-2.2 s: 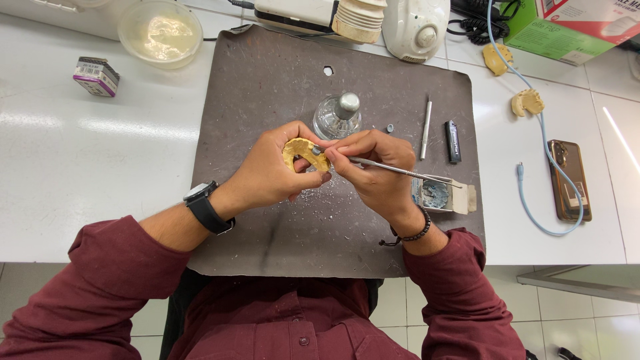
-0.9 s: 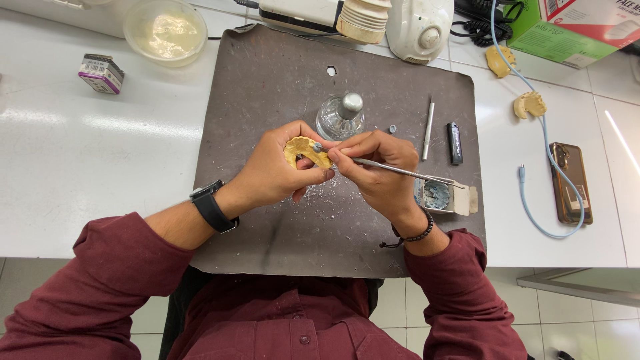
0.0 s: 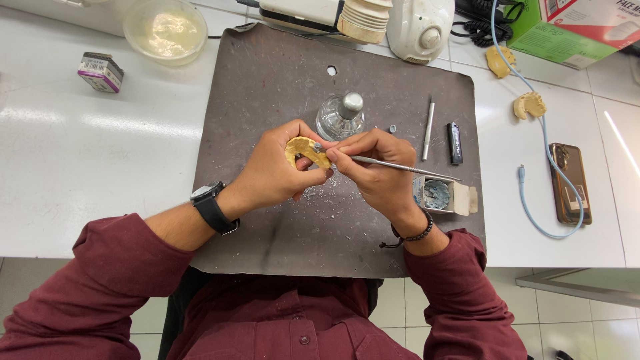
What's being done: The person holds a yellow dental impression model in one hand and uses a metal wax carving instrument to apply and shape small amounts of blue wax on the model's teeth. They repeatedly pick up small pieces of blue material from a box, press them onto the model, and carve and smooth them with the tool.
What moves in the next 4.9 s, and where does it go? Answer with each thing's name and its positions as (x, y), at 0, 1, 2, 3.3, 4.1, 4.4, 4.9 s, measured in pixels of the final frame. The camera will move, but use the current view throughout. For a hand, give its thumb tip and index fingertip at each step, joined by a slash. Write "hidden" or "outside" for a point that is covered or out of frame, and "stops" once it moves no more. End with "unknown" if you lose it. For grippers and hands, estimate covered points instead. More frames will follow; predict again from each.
yellow dental model with blue wax tooth: (306, 149) (306, 149) (307, 150) (304, 150) (305, 150) (307, 150) (311, 131)
metal wax carving instrument: (392, 165) (391, 164) (392, 166) (391, 169) (390, 168) (414, 154) (429, 143)
left hand: (329, 173)/(324, 152) (330, 174)/(323, 153) (330, 174)/(325, 155) (329, 172)/(322, 154) (328, 173)/(322, 155) (332, 170)/(324, 157) (315, 162)/(326, 113)
right hand: (334, 151)/(344, 152) (334, 151)/(343, 151) (333, 153)/(343, 153) (334, 153)/(344, 153) (333, 154)/(341, 153) (356, 135)/(366, 138) (397, 128)/(359, 118)

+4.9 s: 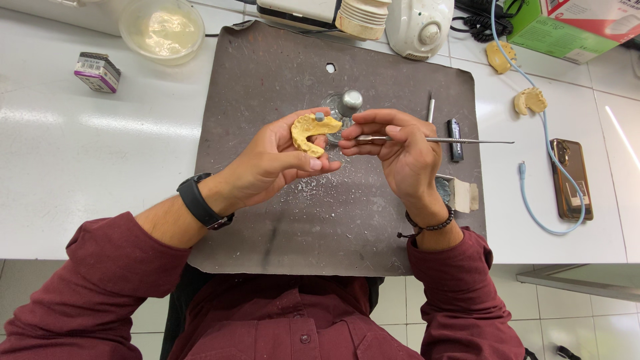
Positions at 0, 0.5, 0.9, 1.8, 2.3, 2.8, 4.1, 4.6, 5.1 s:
yellow dental model with blue wax tooth: (311, 129) (309, 134) (309, 143) (304, 141) (304, 145) (302, 144) (302, 146) (300, 135) (313, 131)
metal wax carving instrument: (430, 140) (426, 138) (390, 140) (393, 155) (392, 166) (389, 162) (391, 160) (441, 142) (443, 136)
left hand: (315, 160)/(326, 111) (315, 157)/(327, 134) (312, 183)/(330, 139) (327, 164)/(327, 142) (327, 165)/(324, 146) (324, 165)/(323, 147) (326, 165)/(323, 147) (320, 154)/(322, 137) (317, 160)/(330, 115)
right hand: (397, 126)/(359, 116) (405, 111)/(378, 121) (352, 138)/(351, 130) (341, 146)/(344, 135) (334, 150)/(342, 147) (335, 151)/(341, 147) (334, 151)/(343, 150) (401, 122)/(369, 109) (443, 110)/(379, 135)

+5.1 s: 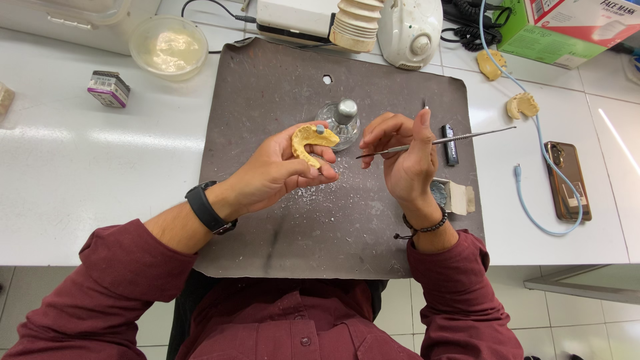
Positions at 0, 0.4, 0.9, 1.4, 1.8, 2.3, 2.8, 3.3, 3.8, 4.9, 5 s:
yellow dental model with blue wax tooth: (311, 139) (309, 138) (307, 139) (329, 148) (309, 137) (305, 127) (307, 130) (307, 129) (308, 130) (311, 135) (312, 139)
metal wax carving instrument: (436, 141) (413, 150) (394, 164) (393, 155) (374, 155) (366, 165) (363, 169) (355, 162) (356, 167) (356, 172) (356, 176)
left hand: (315, 167)/(327, 124) (308, 148)/(328, 140) (310, 163)/(326, 138) (314, 169)/(329, 124) (312, 155)/(300, 114) (304, 141)/(307, 117) (305, 147)/(305, 123) (304, 147)/(304, 122) (304, 147)/(303, 123) (306, 152)/(303, 131) (308, 156)/(303, 135)
right hand: (435, 115)/(374, 141) (369, 129)/(362, 128) (338, 152)/(340, 128) (339, 137)/(342, 114) (322, 146)/(328, 117) (316, 142)/(317, 121) (318, 142)/(322, 130) (319, 142)/(322, 131) (320, 142)/(322, 133) (323, 148)/(325, 142) (324, 151)/(328, 145)

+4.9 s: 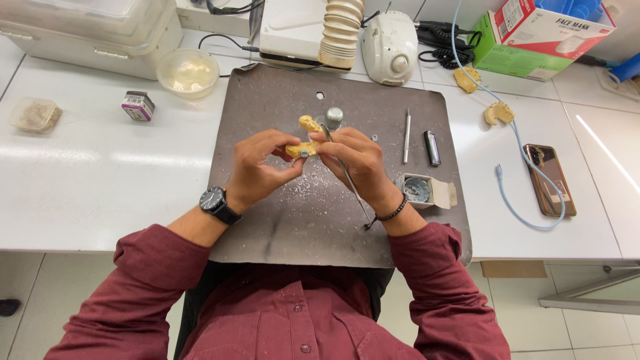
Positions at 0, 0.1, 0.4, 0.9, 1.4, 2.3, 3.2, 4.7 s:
yellow dental model with blue wax tooth: (306, 143) (307, 146) (312, 159) (312, 159) (304, 168) (298, 157) (295, 182) (294, 186)
metal wax carving instrument: (347, 174) (347, 177) (354, 190) (355, 187) (350, 195) (364, 175) (363, 192) (355, 206)
left hand: (303, 159)/(299, 139) (304, 161)/(299, 143) (305, 175)/(301, 156) (306, 174)/(300, 155) (309, 181)/(308, 131) (311, 185)/(298, 131) (314, 178)/(306, 149) (305, 173)/(302, 153)
right hand: (318, 154)/(319, 148) (318, 156)/(321, 149) (322, 168)/(326, 160) (319, 170)/(325, 158) (317, 179)/(321, 172) (329, 163)/(328, 154) (315, 178)/(323, 180) (308, 183)/(317, 183)

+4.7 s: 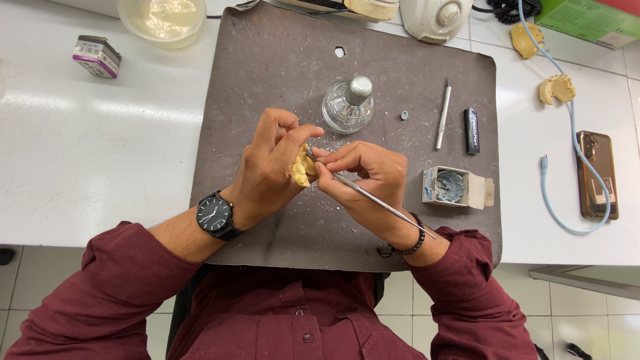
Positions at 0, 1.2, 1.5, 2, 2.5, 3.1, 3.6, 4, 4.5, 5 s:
yellow dental model with blue wax tooth: (302, 167) (299, 166) (299, 165) (303, 172) (306, 179) (306, 179) (306, 179) (303, 177) (299, 169) (298, 167)
left hand: (316, 151)/(315, 128) (324, 159)/(312, 129) (323, 160)/(313, 128) (315, 154)/(315, 134) (316, 154)/(318, 139) (317, 155)/(319, 138) (317, 155)/(319, 138) (317, 157)/(317, 137) (320, 156)/(314, 130) (324, 162)/(314, 130)

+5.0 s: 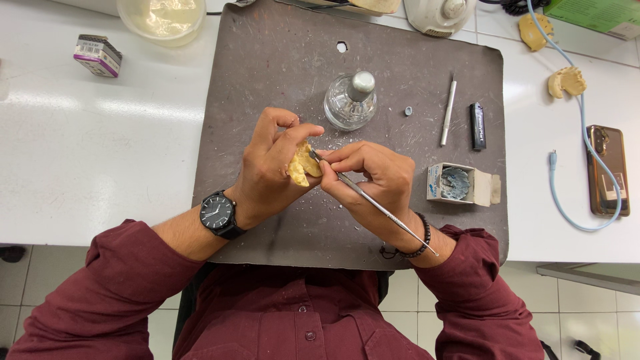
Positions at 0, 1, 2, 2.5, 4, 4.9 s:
yellow dental model with blue wax tooth: (301, 165) (299, 161) (303, 169) (308, 143) (313, 154) (296, 179)
metal wax carving instrument: (374, 204) (369, 210) (373, 204) (434, 169) (387, 206) (354, 197)
left hand: (328, 159)/(317, 127) (325, 159)/(314, 124) (321, 152)/(319, 128) (328, 191)/(331, 127) (314, 164)/(355, 144) (292, 105)/(320, 187)
right hand: (323, 164)/(335, 168) (321, 169)/(332, 171) (322, 165)/(333, 168) (382, 124)/(387, 111) (344, 173)/(343, 164) (312, 178)/(340, 177)

